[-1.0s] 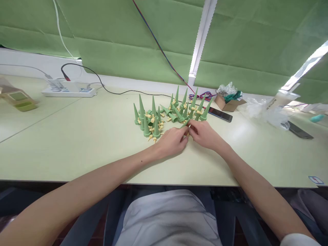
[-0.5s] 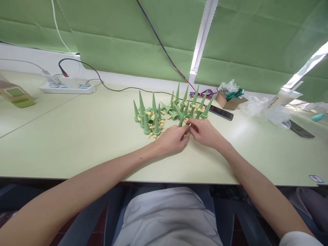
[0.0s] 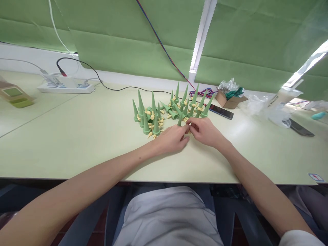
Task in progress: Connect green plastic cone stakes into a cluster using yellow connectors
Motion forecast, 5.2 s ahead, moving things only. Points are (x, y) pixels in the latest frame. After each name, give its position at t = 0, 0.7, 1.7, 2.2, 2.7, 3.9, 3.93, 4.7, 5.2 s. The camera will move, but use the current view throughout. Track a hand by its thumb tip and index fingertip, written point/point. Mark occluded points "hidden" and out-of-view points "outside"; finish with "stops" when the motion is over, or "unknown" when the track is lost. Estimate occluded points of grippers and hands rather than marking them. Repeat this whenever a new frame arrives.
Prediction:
right hand: (193, 128)/(186, 129) (191, 124)/(187, 127) (191, 124)/(186, 126) (190, 125)/(185, 128) (191, 126)/(185, 128) (192, 129)/(186, 133) (192, 129)/(186, 133) (193, 131)/(189, 136) (193, 131)/(189, 135)

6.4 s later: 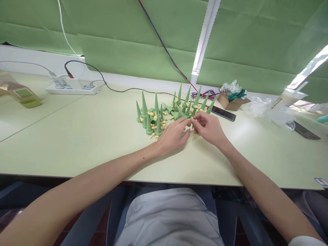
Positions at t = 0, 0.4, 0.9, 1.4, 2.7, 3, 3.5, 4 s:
green plastic cone stake: (187, 118) (177, 122) (177, 121) (181, 121) (176, 126) stops
left hand: (188, 129)/(191, 128) (190, 137)/(189, 137) (187, 135)/(185, 140) (188, 133)/(188, 138) (199, 148)/(187, 153) stops
right hand: (190, 119)/(194, 124) (193, 117)/(197, 122) (192, 117)/(195, 122) (193, 115)/(195, 121) (185, 122)/(186, 125) (186, 120)/(189, 124) (182, 121)/(181, 124) (186, 118)/(186, 123)

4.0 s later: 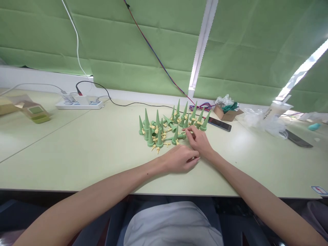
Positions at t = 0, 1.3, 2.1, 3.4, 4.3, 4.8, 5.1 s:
green plastic cone stake: hidden hidden hidden hidden (177, 107) (185, 118) (183, 121)
left hand: (198, 159)/(188, 164) (199, 163)/(190, 166) (199, 163)/(191, 168) (199, 163)/(190, 167) (190, 151)/(183, 157) (186, 147)/(181, 153) (189, 147)/(181, 155)
right hand: (185, 130)/(185, 134) (150, 127)/(146, 122) (152, 128)/(148, 122) (157, 127)/(153, 121) (181, 117)/(177, 104) (188, 126)/(188, 115) (185, 128)/(185, 118)

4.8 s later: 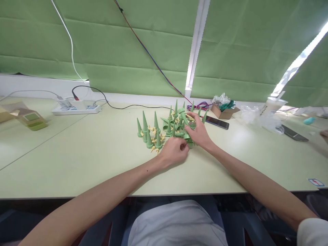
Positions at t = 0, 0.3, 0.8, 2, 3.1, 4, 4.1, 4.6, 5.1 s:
green plastic cone stake: (183, 118) (181, 121) (179, 132) (179, 126) stops
yellow plastic connector: (190, 118) (187, 120) (186, 120) (189, 122) (186, 129) stops
left hand: (185, 146)/(181, 153) (189, 146)/(181, 154) (185, 146)/(181, 153) (187, 132)/(180, 123) (190, 134)/(181, 129) (185, 132)/(180, 130) (185, 132)/(180, 130) (186, 134)/(181, 132) (186, 132)/(180, 131)
right hand: (187, 126)/(186, 115) (184, 128)/(183, 118) (185, 127)/(185, 118) (190, 123)/(187, 123) (187, 127)/(189, 134) (185, 128)/(189, 134) (186, 128)/(190, 135) (187, 126)/(195, 139) (184, 130)/(190, 136)

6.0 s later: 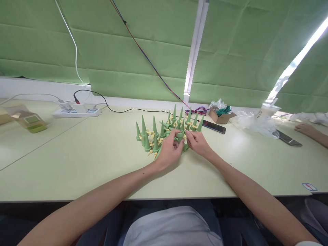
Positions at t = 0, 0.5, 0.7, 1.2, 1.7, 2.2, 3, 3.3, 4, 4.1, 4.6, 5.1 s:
green plastic cone stake: (180, 135) (185, 129) (184, 129) (182, 139) (182, 132) stops
left hand: (184, 140)/(182, 136) (182, 134)/(178, 131) (178, 130)/(180, 144) (180, 131)/(180, 145) (187, 138)/(181, 142) (186, 138)/(183, 138) (181, 132)/(182, 146) (181, 132)/(182, 146) (188, 138)/(181, 142) (188, 139)/(181, 140) (186, 139)/(183, 137) (185, 138)/(180, 136)
right hand: (184, 130)/(192, 144) (192, 125)/(193, 138) (191, 127)/(192, 138) (187, 130)/(191, 140) (186, 129)/(194, 140) (187, 128)/(193, 140) stops

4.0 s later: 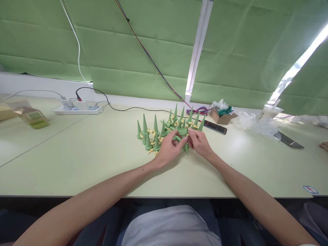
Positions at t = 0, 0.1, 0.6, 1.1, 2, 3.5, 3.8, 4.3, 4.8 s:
green plastic cone stake: (182, 133) (183, 133) (184, 134) (184, 132) (184, 135) (186, 139) stops
yellow plastic connector: (187, 137) (187, 137) (187, 139) (186, 140) (185, 141) (188, 145) stops
left hand: (189, 138)/(181, 141) (189, 138)/(182, 140) (187, 139)/(184, 136) (186, 137)/(180, 135) (181, 131)/(182, 145) (184, 135)/(184, 148) stops

